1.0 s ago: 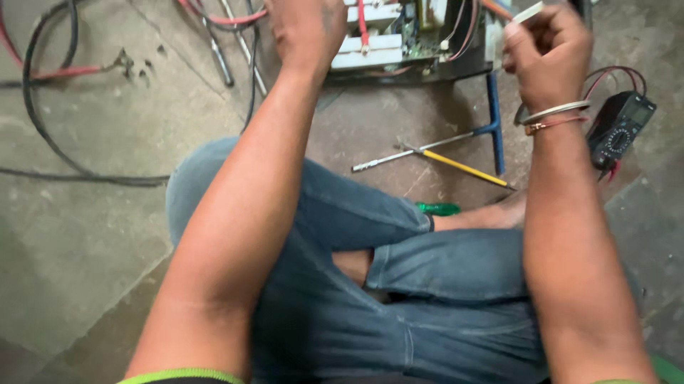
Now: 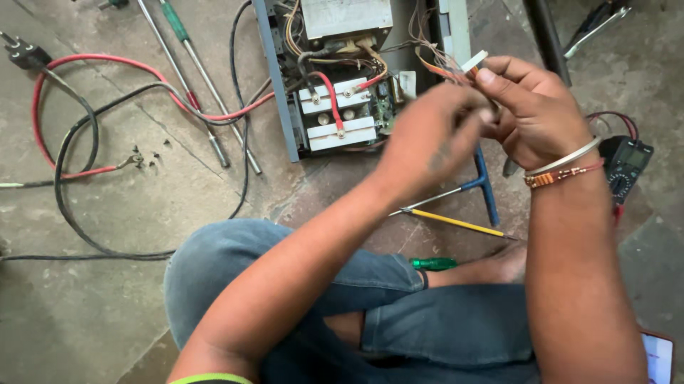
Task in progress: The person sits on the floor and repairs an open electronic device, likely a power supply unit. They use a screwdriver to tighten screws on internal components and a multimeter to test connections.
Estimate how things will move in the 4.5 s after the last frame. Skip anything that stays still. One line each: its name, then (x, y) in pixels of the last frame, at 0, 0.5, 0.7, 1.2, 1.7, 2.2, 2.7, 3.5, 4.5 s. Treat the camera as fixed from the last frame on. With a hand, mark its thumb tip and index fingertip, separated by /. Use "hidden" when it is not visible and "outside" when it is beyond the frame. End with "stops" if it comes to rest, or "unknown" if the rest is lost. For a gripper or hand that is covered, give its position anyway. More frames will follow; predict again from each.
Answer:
white connector with colored wires: (473, 62) (503, 80) (500, 93) (506, 72) (493, 68) (469, 96) stops
yellow-handled screwdriver: (454, 222) (454, 222) (454, 222) (454, 222) (454, 222) (441, 218) (444, 178) (452, 143) (445, 155)
left hand: (483, 122)/(485, 107) (509, 224)/(487, 161) (412, 77)/(381, 19) (389, 82)/(386, 68) (389, 94)/(391, 91) (400, 85)/(407, 78) (396, 96)/(415, 82) stops
right hand: (485, 81)/(477, 70) (497, 97)/(502, 80) (480, 108)/(486, 98) (486, 84)/(491, 74) (488, 83)/(494, 58) (449, 216)/(452, 203) (457, 195)/(451, 182) (466, 159)/(470, 159) (451, 162)/(449, 163)

